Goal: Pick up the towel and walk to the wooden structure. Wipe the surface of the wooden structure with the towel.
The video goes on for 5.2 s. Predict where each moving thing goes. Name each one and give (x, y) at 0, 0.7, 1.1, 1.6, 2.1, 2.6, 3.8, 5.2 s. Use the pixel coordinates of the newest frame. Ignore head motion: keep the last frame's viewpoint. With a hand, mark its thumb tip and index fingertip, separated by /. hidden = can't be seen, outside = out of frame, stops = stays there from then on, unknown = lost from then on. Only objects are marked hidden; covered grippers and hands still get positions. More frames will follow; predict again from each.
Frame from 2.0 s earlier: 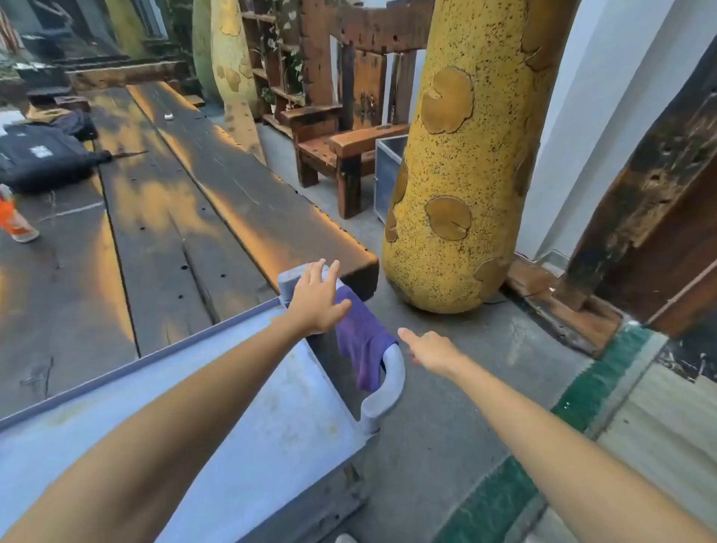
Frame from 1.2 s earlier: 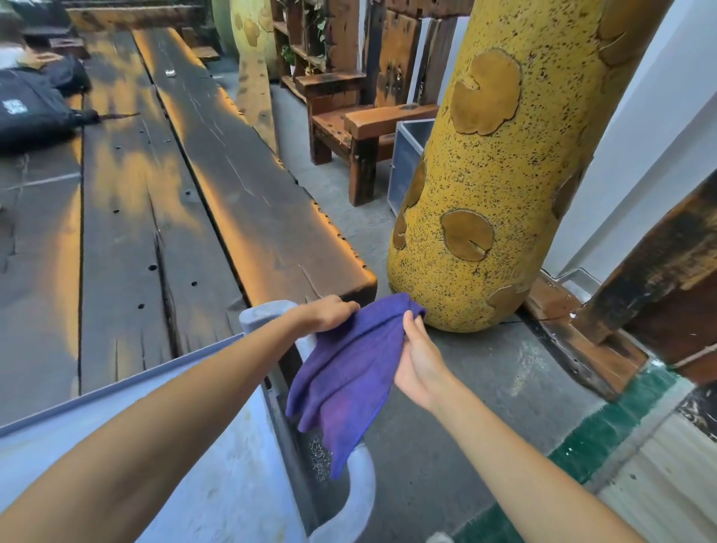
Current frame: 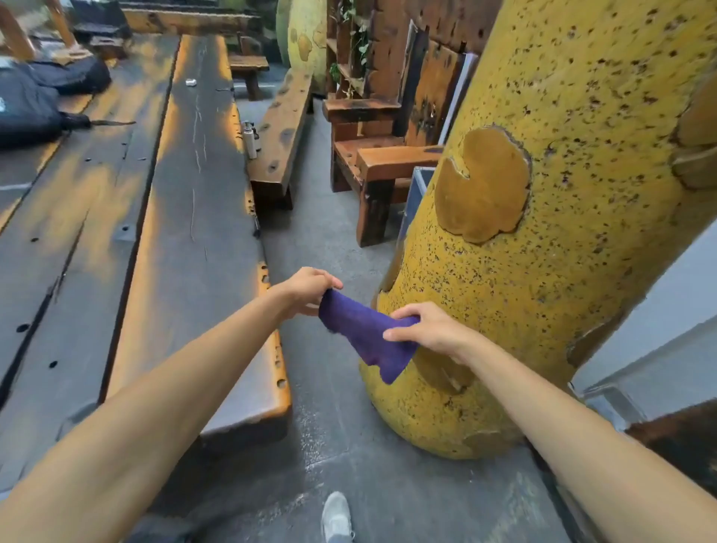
purple towel: (367, 334) (358, 204) (353, 147) (356, 117) (348, 95) (347, 74) (343, 44) outside
left hand: (336, 286)/(343, 290) (334, 177)/(333, 181) (335, 128)/(330, 130) (336, 102)/(336, 106) (337, 78)/(342, 78) (330, 71)/(331, 71) (347, 21)/(341, 16) outside
right hand: (383, 337)/(389, 323) (381, 184)/(388, 186) (378, 135)/(384, 139) (375, 108)/(378, 115) (368, 89)/(364, 89) (359, 59)/(361, 53) (363, 41)/(368, 42) outside

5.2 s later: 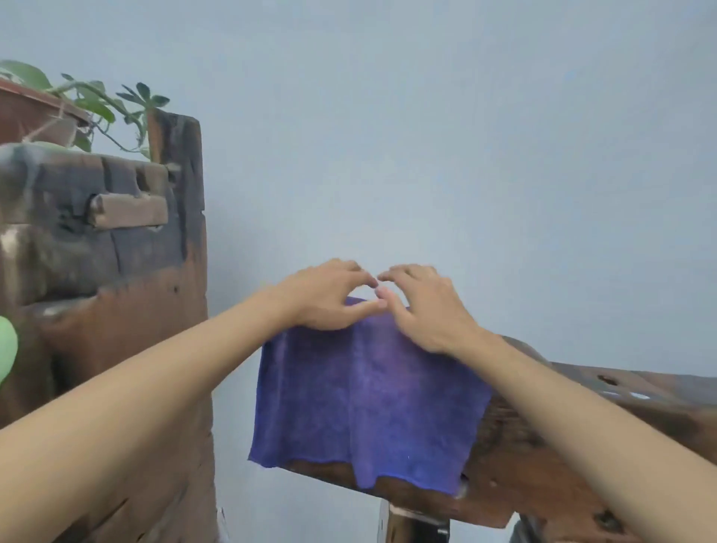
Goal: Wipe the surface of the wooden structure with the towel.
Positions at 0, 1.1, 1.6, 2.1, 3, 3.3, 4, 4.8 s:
purple towel: (364, 397) (490, 424) (618, 459) outside outside outside outside outside
left hand: (371, 294)/(366, 274) (523, 400)/(481, 353) (651, 448)/(587, 384) outside/(698, 397) outside/(708, 402) outside/(710, 406) outside outside
right hand: (391, 288)/(391, 273) (512, 364)/(514, 339) (628, 395)/(605, 372) outside/(707, 383) outside outside outside outside

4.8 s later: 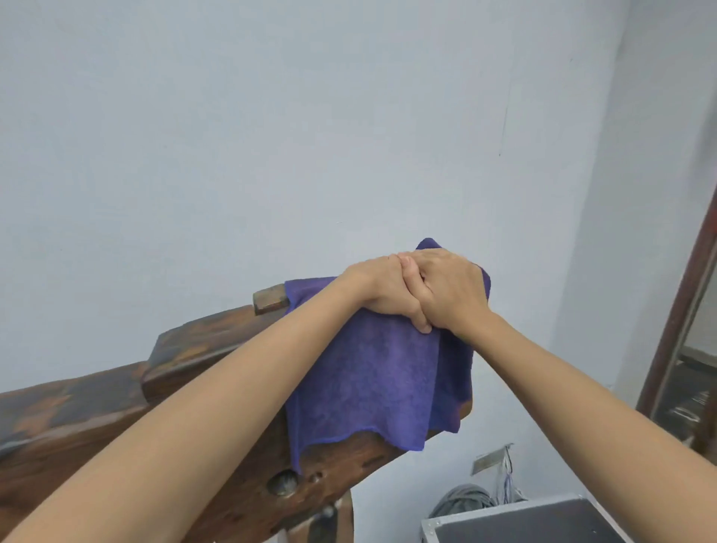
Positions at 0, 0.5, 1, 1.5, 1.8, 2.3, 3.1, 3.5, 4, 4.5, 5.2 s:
purple towel: (381, 358) (406, 355) (328, 379) outside outside outside hidden hidden hidden hidden hidden
left hand: (430, 330)/(425, 304) (453, 322)/(454, 261) (327, 399)/(322, 321) outside outside unknown
right hand: (409, 257)/(398, 273) (472, 303)/(450, 295) (345, 380)/(376, 339) outside/(80, 473) outside unknown

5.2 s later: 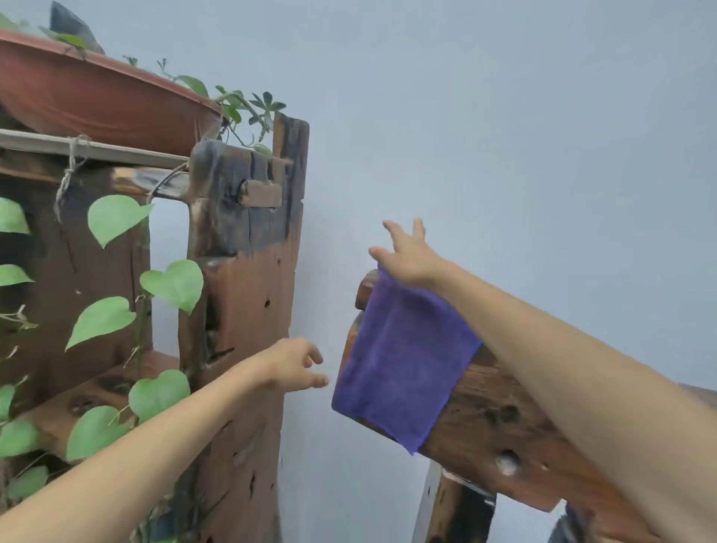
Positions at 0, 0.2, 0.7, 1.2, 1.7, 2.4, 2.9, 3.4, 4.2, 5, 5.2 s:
purple towel: (403, 353) (412, 362) (389, 339) (435, 374) (452, 382) (525, 387) (515, 412) (476, 418) (502, 422) (664, 458) (674, 457)
left hand: (327, 368)/(318, 361) (330, 274)/(331, 284) (371, 275)/(393, 283) (351, 272)/(388, 289) (362, 280)/(386, 292) (353, 275)/(382, 289) (364, 269)/(381, 285) (465, 287)/(441, 296) (490, 300)/(467, 305) (545, 320)/(524, 329) (541, 321)/(525, 329)
right hand: (378, 256)/(387, 235) (385, 311)/(401, 286) (348, 249)/(349, 270) (404, 330)/(419, 296) (410, 374)/(413, 351) (489, 303)/(487, 294) (505, 328)/(500, 305) (458, 395)/(442, 361) (496, 380)/(492, 352) (656, 367)/(638, 380) (639, 366)/(625, 378)

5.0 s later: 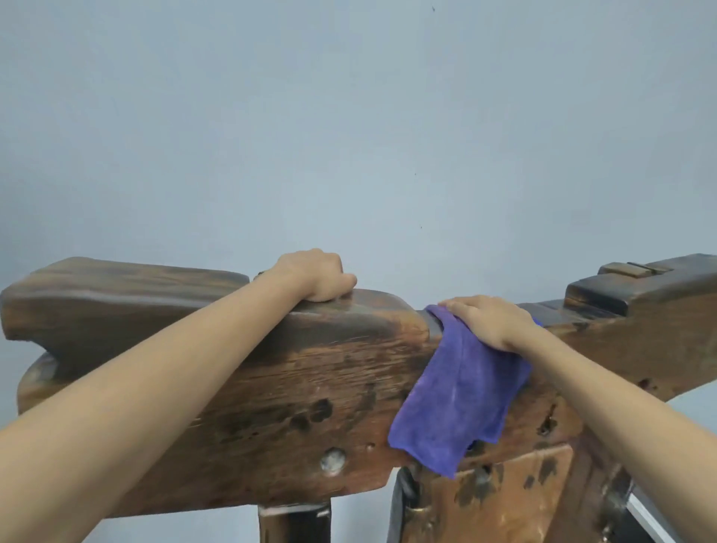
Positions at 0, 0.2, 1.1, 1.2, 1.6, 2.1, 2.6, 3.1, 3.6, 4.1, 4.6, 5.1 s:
purple towel: (465, 386) (472, 380) (371, 456) (424, 447) (455, 393) (527, 394) (640, 400) (497, 370) (455, 395) (573, 367) (563, 364) (577, 365)
left hand: (349, 276)/(329, 292) (345, 279)/(328, 293) (343, 280)/(334, 290) (344, 279)/(334, 288) (371, 276)/(352, 286) (414, 296)/(386, 312) (425, 302)/(398, 319) (409, 267)/(391, 310) (435, 242)/(409, 309) (433, 293)/(407, 319) (513, 285)/(483, 322) (500, 298)/(447, 313)
right hand: (449, 300)/(438, 316) (437, 302)/(428, 315) (329, 473)/(318, 435) (408, 455)/(405, 440) (438, 346)/(466, 326) (504, 400)/(497, 390) (631, 364)/(651, 365) (495, 296)/(480, 309) (432, 315)/(415, 311) (566, 305)/(555, 313) (542, 294)/(544, 310) (538, 301)/(539, 319)

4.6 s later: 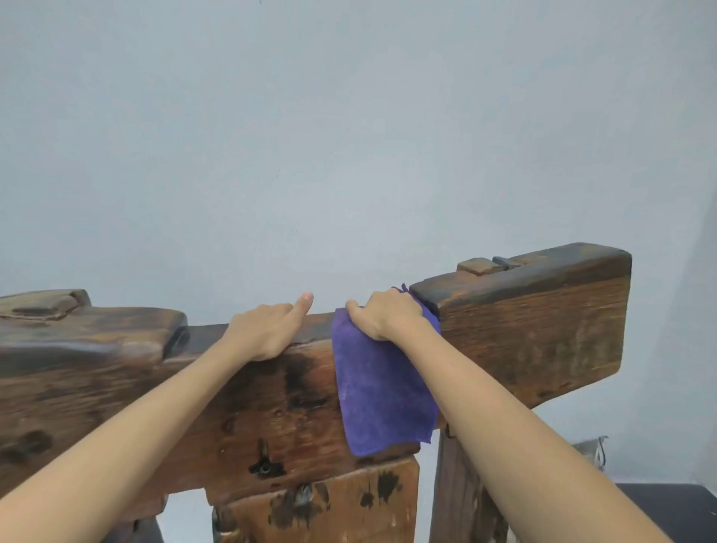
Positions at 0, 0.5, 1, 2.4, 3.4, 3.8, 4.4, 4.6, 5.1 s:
purple towel: (383, 375) (391, 377) (226, 420) (427, 394) (549, 304) (428, 350) (575, 291) (501, 343) (609, 337)
left hand: (309, 294)/(292, 334) (258, 313)/(238, 328) (133, 274)/(129, 332) (422, 287)/(401, 296) (439, 255)/(435, 282) (378, 239)/(415, 274) (432, 252)/(422, 302) (441, 254)/(432, 298) (446, 261)/(433, 279)
right hand: (357, 300)/(378, 317) (351, 309)/(364, 326) (149, 353)/(191, 339) (422, 357)/(422, 313) (489, 242)/(490, 261) (402, 275)/(393, 286) (588, 257)/(584, 251) (484, 327)/(500, 295) (599, 301)/(590, 296)

